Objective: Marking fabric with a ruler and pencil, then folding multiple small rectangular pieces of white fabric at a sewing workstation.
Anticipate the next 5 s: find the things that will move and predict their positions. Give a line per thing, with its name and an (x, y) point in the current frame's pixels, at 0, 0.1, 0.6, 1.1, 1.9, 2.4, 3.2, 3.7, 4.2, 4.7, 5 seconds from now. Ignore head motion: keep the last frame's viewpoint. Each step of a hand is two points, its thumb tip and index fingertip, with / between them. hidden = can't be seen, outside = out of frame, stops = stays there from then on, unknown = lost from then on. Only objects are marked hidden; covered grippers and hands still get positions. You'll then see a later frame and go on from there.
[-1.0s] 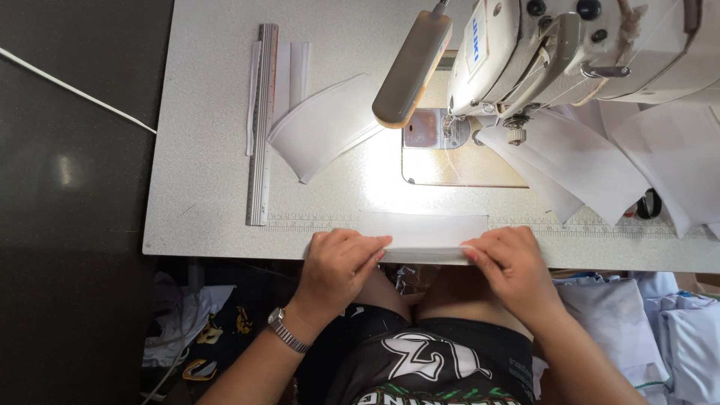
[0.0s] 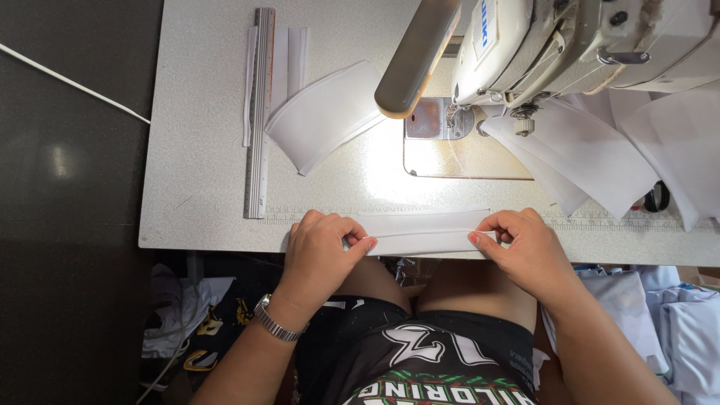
white rectangular fabric piece: (422, 233) (423, 232) (425, 215) (424, 219) (425, 220) (422, 220) (422, 216) (422, 219) (426, 243) (425, 234) (425, 234)
left hand: (368, 242)/(362, 244) (368, 243)/(362, 246) (433, 257)/(444, 228) (420, 259)/(416, 225) (420, 262)/(430, 231) (393, 274)/(390, 226) (444, 284)/(442, 220) (418, 282)/(423, 218) (370, 255)/(392, 250) (384, 237)/(381, 222) (381, 236)/(376, 220)
right hand: (472, 237)/(480, 234) (472, 237)/(480, 235) (468, 228)/(476, 219) (465, 231)/(452, 219) (463, 235)/(445, 213) (456, 261)/(448, 227) (477, 229)/(478, 231) (460, 239)/(442, 220) (462, 265)/(450, 251) (466, 229)/(469, 226) (463, 228)/(470, 227)

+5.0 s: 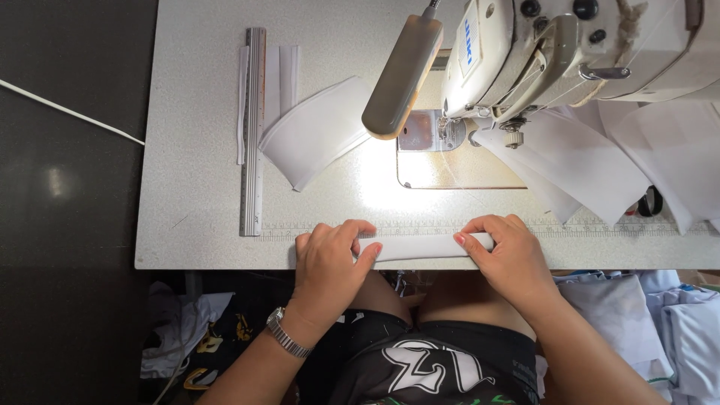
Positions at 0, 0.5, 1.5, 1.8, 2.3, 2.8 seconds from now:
white rectangular fabric piece: (421, 246) (422, 259) (424, 227) (431, 230) (423, 228) (416, 229)
left hand: (376, 249)/(371, 234) (392, 268)/(399, 258) (409, 245)/(433, 217) (423, 233)/(437, 224) (379, 231)/(395, 229) (490, 282)/(471, 219)
right hand: (458, 238)/(465, 237) (446, 271)/(445, 254) (449, 258)/(439, 222) (442, 259)/(447, 224) (442, 259)/(447, 223) (454, 269)/(456, 223)

